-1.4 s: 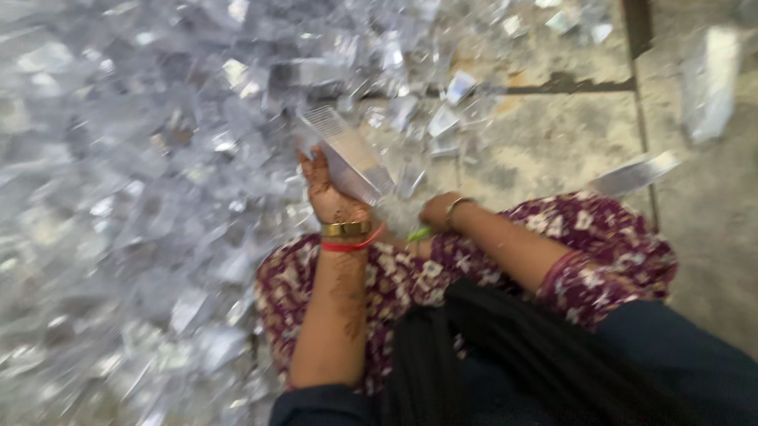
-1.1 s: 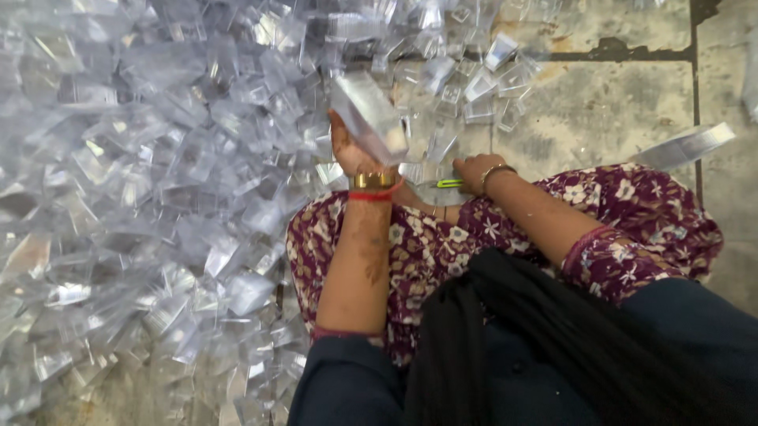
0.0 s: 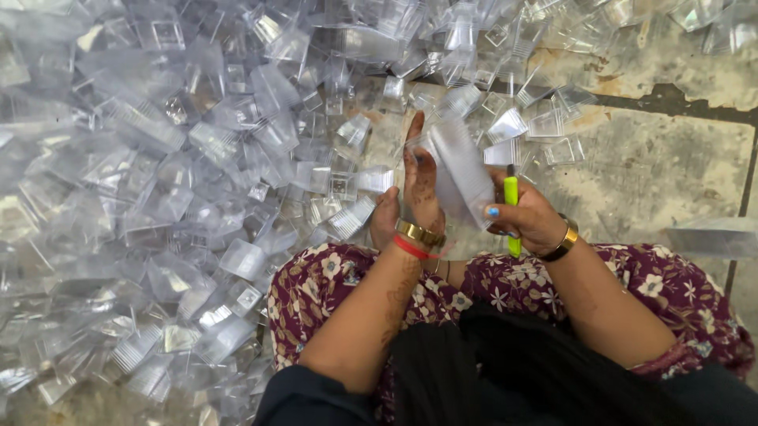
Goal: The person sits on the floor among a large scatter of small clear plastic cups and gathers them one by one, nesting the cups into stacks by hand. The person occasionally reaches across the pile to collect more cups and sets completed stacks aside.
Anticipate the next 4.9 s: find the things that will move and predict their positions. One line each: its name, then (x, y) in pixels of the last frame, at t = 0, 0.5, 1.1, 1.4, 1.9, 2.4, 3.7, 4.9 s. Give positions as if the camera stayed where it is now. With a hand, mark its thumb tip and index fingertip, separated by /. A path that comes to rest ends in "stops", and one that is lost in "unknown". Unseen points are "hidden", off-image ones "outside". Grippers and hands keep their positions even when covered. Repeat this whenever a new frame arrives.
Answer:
stack of clear plastic cups: (459, 169) (444, 187) (474, 192) (487, 200) (485, 201) (479, 194) (441, 181) (465, 178)
neon green cutter: (512, 213) (528, 194) (551, 180) (550, 180) (540, 187) (533, 199) (507, 225) (507, 225)
left hand: (413, 148)/(413, 114) (403, 164)/(423, 141) (470, 205)/(460, 155) (490, 226)/(478, 171) (493, 228)/(480, 175) (491, 218)/(475, 168) (400, 155)/(405, 137) (459, 170)/(431, 135)
right hand: (488, 211)/(473, 172) (521, 157)/(504, 156) (504, 227)/(514, 181) (501, 235)/(512, 179) (494, 234)/(510, 192) (489, 218)/(508, 205) (475, 199)/(469, 166) (479, 210)/(483, 160)

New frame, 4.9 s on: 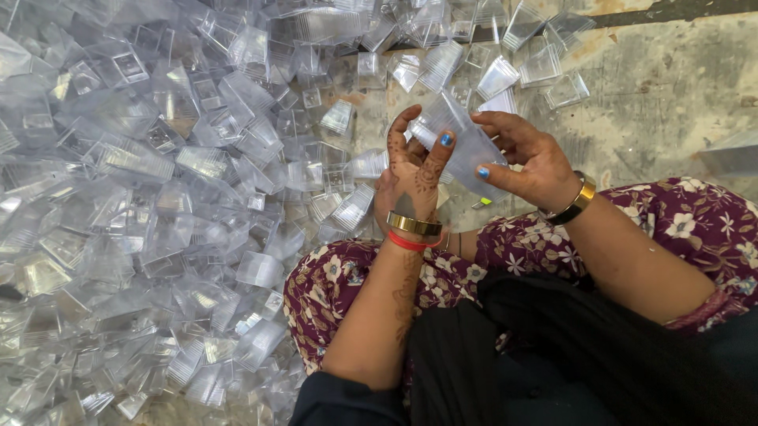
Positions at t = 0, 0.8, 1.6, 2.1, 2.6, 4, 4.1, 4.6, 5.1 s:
stack of clear plastic cups: (459, 144) (420, 131) (487, 141) (428, 140) (392, 125) (356, 102) (351, 106) (373, 112) (378, 71)
left hand: (449, 140)/(415, 107) (385, 139)/(397, 111) (496, 171)/(434, 114) (459, 151)/(374, 113) (420, 134)/(326, 108) (373, 108)/(297, 98) (366, 117)/(297, 102) (315, 110)/(329, 90) (326, 66)/(333, 61)
right hand: (481, 175)/(475, 121) (482, 184)/(476, 139) (503, 138)/(507, 98) (467, 188)/(463, 125) (480, 178)/(472, 118) outside outside (471, 203)/(464, 189) (450, 171)/(439, 136)

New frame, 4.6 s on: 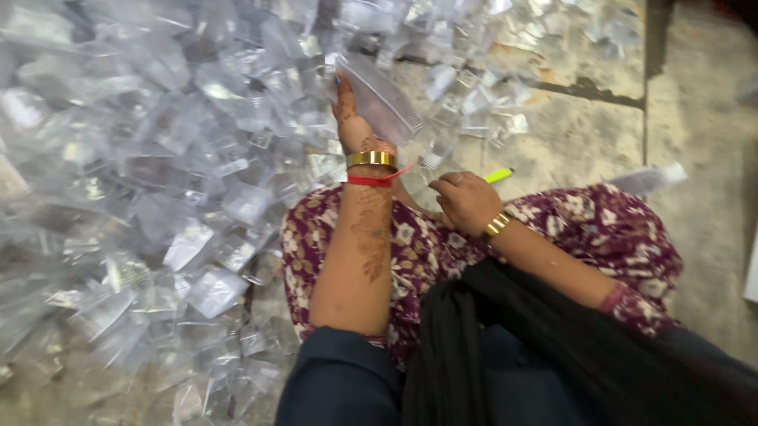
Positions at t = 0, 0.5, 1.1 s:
stack of clear plastic cups: (379, 101) (384, 75) (412, 79)
left hand: (337, 78)/(341, 76) (347, 53)/(344, 61) (412, 48)/(378, 23)
right hand: (443, 198)/(438, 186) (417, 183)/(414, 151) (462, 183)/(462, 171)

